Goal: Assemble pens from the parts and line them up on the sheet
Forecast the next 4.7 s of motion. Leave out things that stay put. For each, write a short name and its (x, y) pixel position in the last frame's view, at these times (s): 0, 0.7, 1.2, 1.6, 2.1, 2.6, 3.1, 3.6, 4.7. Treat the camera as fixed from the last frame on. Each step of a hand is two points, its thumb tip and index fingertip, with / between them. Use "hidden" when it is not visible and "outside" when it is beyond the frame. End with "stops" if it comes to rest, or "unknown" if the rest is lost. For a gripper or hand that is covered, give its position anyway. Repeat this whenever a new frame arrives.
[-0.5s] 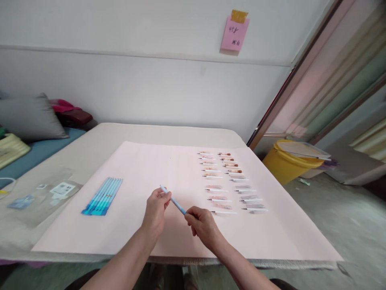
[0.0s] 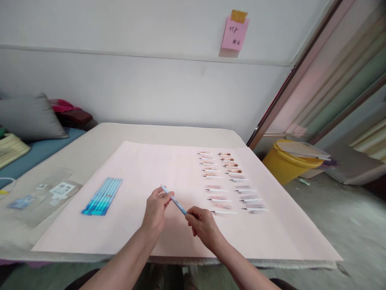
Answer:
blue pen: (176, 202) (175, 202) (174, 203) (177, 209) (180, 222) (124, 206) (114, 199) stops
left hand: (172, 192)/(168, 188) (170, 190)/(168, 187) (168, 189)/(167, 185) (174, 193)/(172, 187) (174, 192)/(170, 182) (174, 199)/(181, 191) (167, 194)/(174, 185) (170, 194)/(177, 188) (170, 197)/(177, 191)
right hand: (188, 216)/(188, 223) (187, 211)/(184, 218) (185, 222)/(182, 209) (182, 224)/(182, 215) (179, 224)/(181, 219) (123, 207)/(121, 203) (116, 202)/(113, 203) (110, 214)/(104, 213) (115, 228)/(109, 224)

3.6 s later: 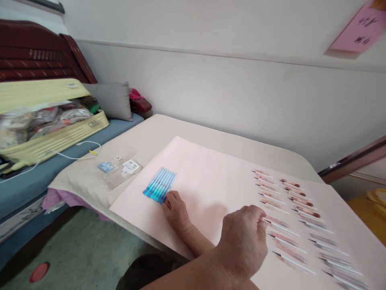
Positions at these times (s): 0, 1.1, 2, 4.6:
left hand: (265, 223)/(271, 217) (270, 229)/(277, 223) (148, 186)/(143, 180) (152, 185)/(149, 186)
right hand: (168, 203)/(163, 201) (173, 221)/(169, 215) outside/(242, 286) outside/(245, 288)

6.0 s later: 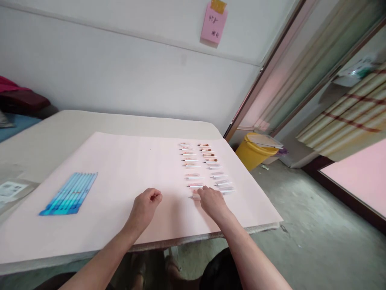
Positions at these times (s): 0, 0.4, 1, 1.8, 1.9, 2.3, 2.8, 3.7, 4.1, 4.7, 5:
pink pen barrel: (198, 191) (198, 191) (198, 191) (198, 191) (198, 191) (198, 191) (198, 191) (198, 191) (198, 191) (202, 193) (188, 199)
white pen refill: (199, 197) (199, 197) (199, 197) (200, 201) (200, 201) (175, 205) (175, 204) (171, 204) (171, 207) (159, 195) (158, 195)
small pen tip piece: hidden (195, 194) (173, 207) (161, 201) (161, 201) (157, 198) (161, 199) (162, 199) (159, 201) (146, 192) (146, 192)
left hand: (161, 197)/(162, 199) (173, 209)/(172, 214) (172, 208)/(172, 207) (160, 198)/(160, 198) (160, 198)/(160, 198) (155, 192)/(155, 193) (159, 194)/(159, 195) (165, 197)/(165, 201) (166, 198)/(165, 202) (151, 190)/(149, 191) (150, 190)/(148, 192)
right hand: (204, 196)/(200, 196) (198, 195)/(196, 195) (176, 206)/(176, 206) (199, 196)/(196, 196) (198, 195)/(195, 196) (180, 204)/(177, 206) (174, 205)/(173, 207) (171, 199)/(172, 196) (175, 196)/(169, 199) (201, 192)/(200, 194) (188, 199)/(186, 200)

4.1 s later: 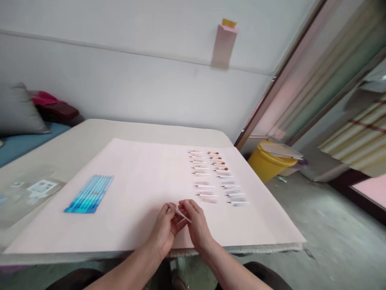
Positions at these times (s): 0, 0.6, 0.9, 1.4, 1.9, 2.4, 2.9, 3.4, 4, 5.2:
pink pen barrel: (209, 201) (213, 203) (198, 208) (188, 208) (188, 208) (186, 209) (186, 208) (178, 207) (172, 204) (171, 205)
white pen refill: (182, 213) (170, 201) (169, 201) (169, 201) (171, 201) (174, 203) (173, 203) hidden hidden hidden
small pen tip piece: (171, 206) (158, 196) (158, 197) (157, 196) (157, 196) (160, 196) (160, 195) (162, 193) (160, 194) (157, 194)
left hand: (177, 204)/(175, 208) (162, 195)/(161, 196) (162, 195)/(160, 197) (162, 194)/(160, 195) (161, 193)/(159, 195) (165, 193)/(163, 196) (166, 193)/(164, 196) (166, 192)/(166, 195) (164, 193)/(163, 189) (163, 193)/(158, 187)
right hand: (186, 203)/(180, 205) (212, 201)/(211, 203) (198, 207)/(196, 208) (188, 210)/(187, 212) (191, 209)/(187, 211) (189, 209)/(183, 210) (188, 206)/(183, 207) (182, 208)/(180, 209) stops

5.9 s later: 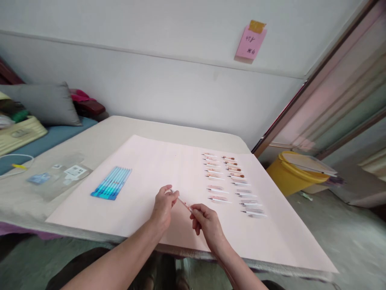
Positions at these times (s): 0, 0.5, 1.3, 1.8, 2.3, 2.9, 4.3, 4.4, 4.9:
pink pen barrel: (186, 205) (186, 204) (187, 202) (187, 204) (185, 203) (147, 187) (124, 185) stops
small pen tip piece: (171, 192) (172, 191) (176, 188) (179, 187) (177, 187) (155, 177) (132, 172) stops
left hand: (179, 190)/(173, 186) (180, 191)/(174, 184) (183, 191)/(181, 197) (185, 192)/(186, 195) (183, 192)/(183, 198) (152, 182)/(152, 184) (185, 200)/(185, 193) (188, 198)/(189, 196) (194, 207)/(192, 208)
right hand: (193, 209)/(191, 210) (193, 212)/(189, 210) (192, 210)/(190, 215) (194, 208)/(187, 216) (191, 210)/(186, 217) (192, 208)/(187, 214) (220, 195)/(218, 196) (231, 197)/(227, 197) (227, 206)/(220, 202)

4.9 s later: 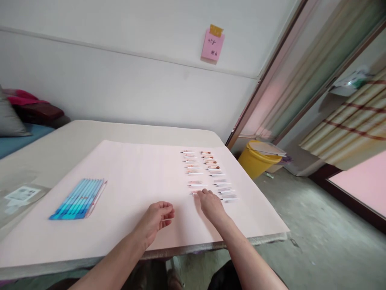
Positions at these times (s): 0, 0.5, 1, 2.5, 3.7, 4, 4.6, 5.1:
white pen refill: (200, 194) (200, 194) (200, 194) (168, 205) (166, 202) (161, 199) (163, 199) (166, 201)
pink pen barrel: (197, 192) (197, 192) (197, 192) (197, 192) (201, 192) (192, 197) (181, 204) (180, 207)
small pen tip piece: hidden (201, 193) (173, 211) (152, 195) (154, 197) (149, 194) (148, 194) (152, 194)
left hand: (173, 207)/(172, 207) (178, 215)/(177, 215) (174, 209)/(173, 211) (151, 191)/(150, 191) (160, 197)/(158, 197) (155, 194)/(153, 194) (154, 192)/(152, 193) (159, 193)/(158, 195)
right hand: (205, 198)/(199, 196) (205, 197)/(201, 197) (178, 214)/(176, 213) (180, 211)/(176, 214) (202, 194)/(198, 193) (194, 198)/(192, 198) (182, 206)/(179, 208) (179, 206)/(175, 211)

